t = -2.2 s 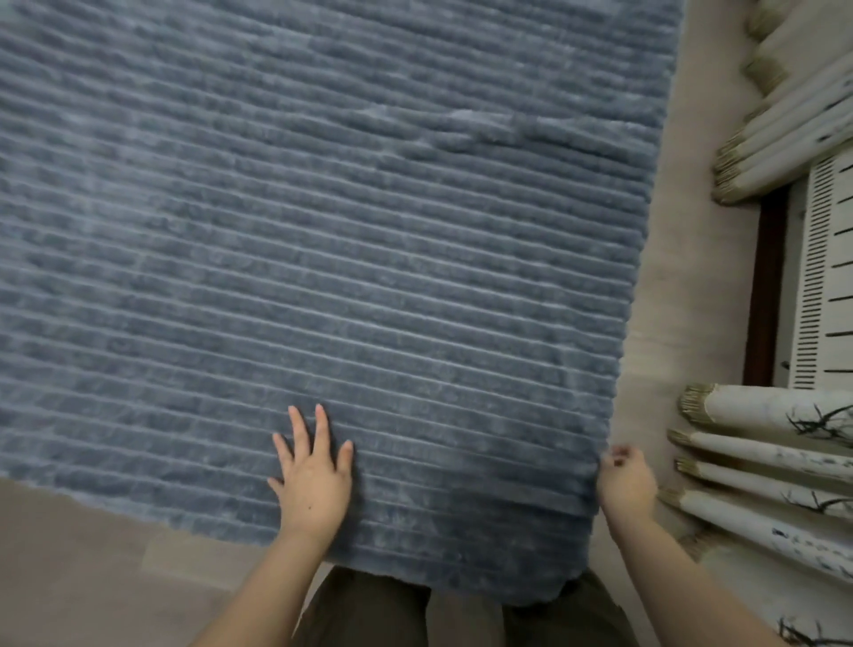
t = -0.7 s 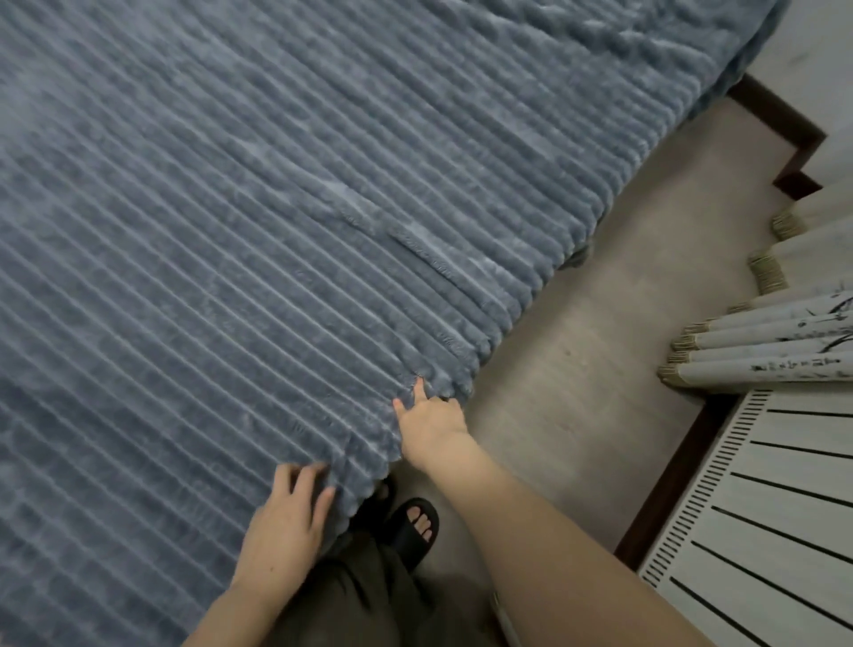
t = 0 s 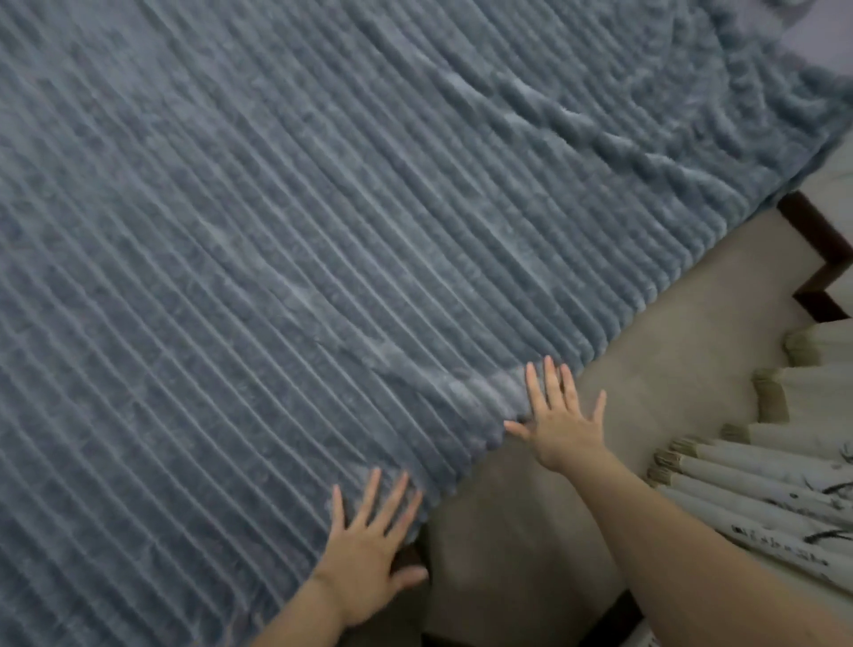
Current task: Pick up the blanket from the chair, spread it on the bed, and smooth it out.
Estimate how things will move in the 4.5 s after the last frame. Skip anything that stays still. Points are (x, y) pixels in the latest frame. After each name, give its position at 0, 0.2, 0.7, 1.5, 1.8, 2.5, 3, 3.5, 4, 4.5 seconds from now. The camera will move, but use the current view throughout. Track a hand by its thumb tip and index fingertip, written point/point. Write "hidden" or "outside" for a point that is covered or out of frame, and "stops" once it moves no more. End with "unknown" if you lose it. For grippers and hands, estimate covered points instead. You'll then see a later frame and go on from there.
blue-gray ribbed blanket: (307, 253) (333, 225) (402, 205) (549, 147) (552, 122) (562, 74) (579, 67) (616, 30) (573, 79) (580, 90)
left hand: (421, 577)/(407, 502) (459, 538)/(473, 478) (468, 402)/(413, 365) (668, 289)/(623, 267) (694, 233)/(637, 217) (725, 171)/(681, 151) (799, 157)/(737, 153) (699, 88)/(654, 81) (781, 95)/(750, 67) (679, 165)/(625, 191)
right hand: (506, 412)/(532, 363) (537, 338)/(566, 306) (596, 296)/(608, 297) (701, 221)/(710, 199) (709, 195)/(720, 193) (762, 93)/(786, 54) (829, 62)/(852, 56) (701, 13)/outside outside (744, 64)/(721, 44)

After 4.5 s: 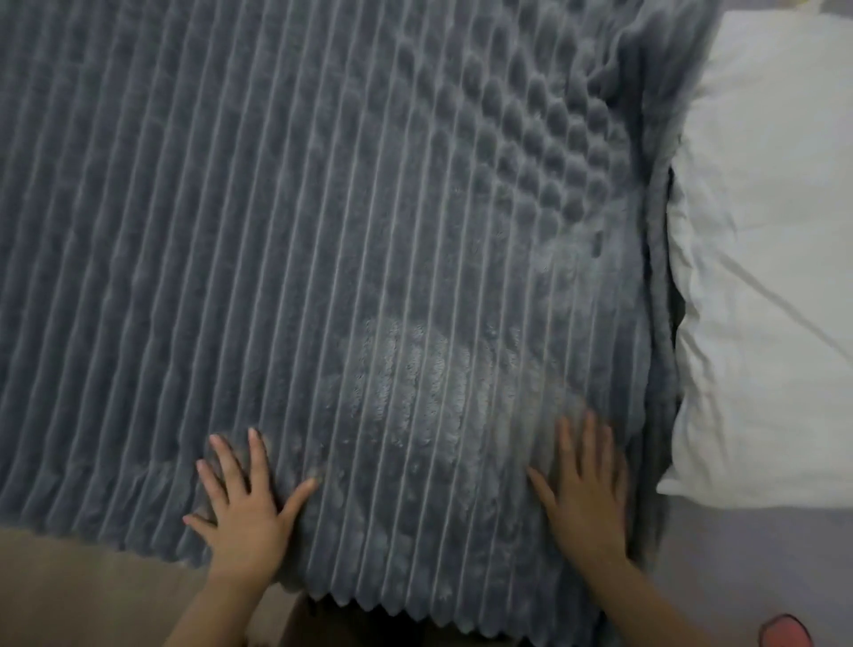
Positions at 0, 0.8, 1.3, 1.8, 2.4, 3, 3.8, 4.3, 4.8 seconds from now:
blue-gray ribbed blanket: (333, 300) (325, 255) (414, 156) (483, 155) (440, 161) (444, 110) (461, 121) (435, 228) (437, 306)
white pillow: (773, 267) (773, 267) (801, 294) outside (793, 289) (818, 258) stops
left hand: (310, 474)/(244, 432) (358, 524)/(343, 478) (583, 296)/(568, 229) (722, 325)/(693, 282) (554, 271)/(514, 171) (559, 273)/(497, 163) (557, 278)/(500, 164) (568, 319)/(539, 258) outside/(563, 624)
right hand: (532, 466)/(563, 421) (532, 559)/(550, 534) (755, 178)/(801, 84) outside (671, 211)/(680, 184) (683, 50)/(695, 9) (706, 85)/(759, 60) (627, 299)/(645, 262) (595, 548)/(601, 482)

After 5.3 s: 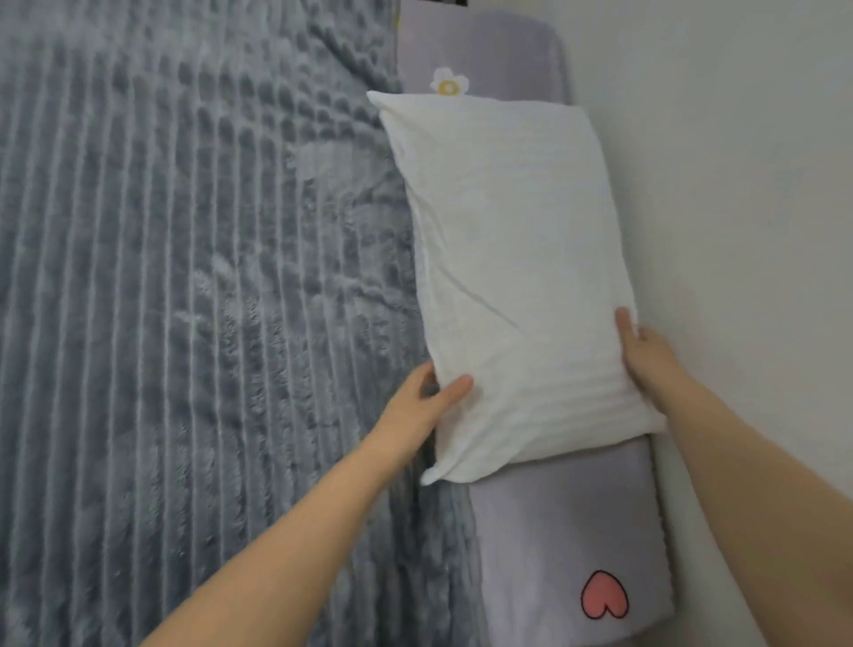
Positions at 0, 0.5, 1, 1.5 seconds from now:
white pillow: (520, 280) (421, 272) (474, 261) (508, 269)
left hand: (473, 382)/(456, 362) (401, 289)/(353, 283) (462, 226)/(424, 208) (462, 314)/(448, 328)
right hand: (614, 310)/(628, 330) (547, 300)/(555, 305) (578, 238)/(579, 229) (539, 270)/(543, 241)

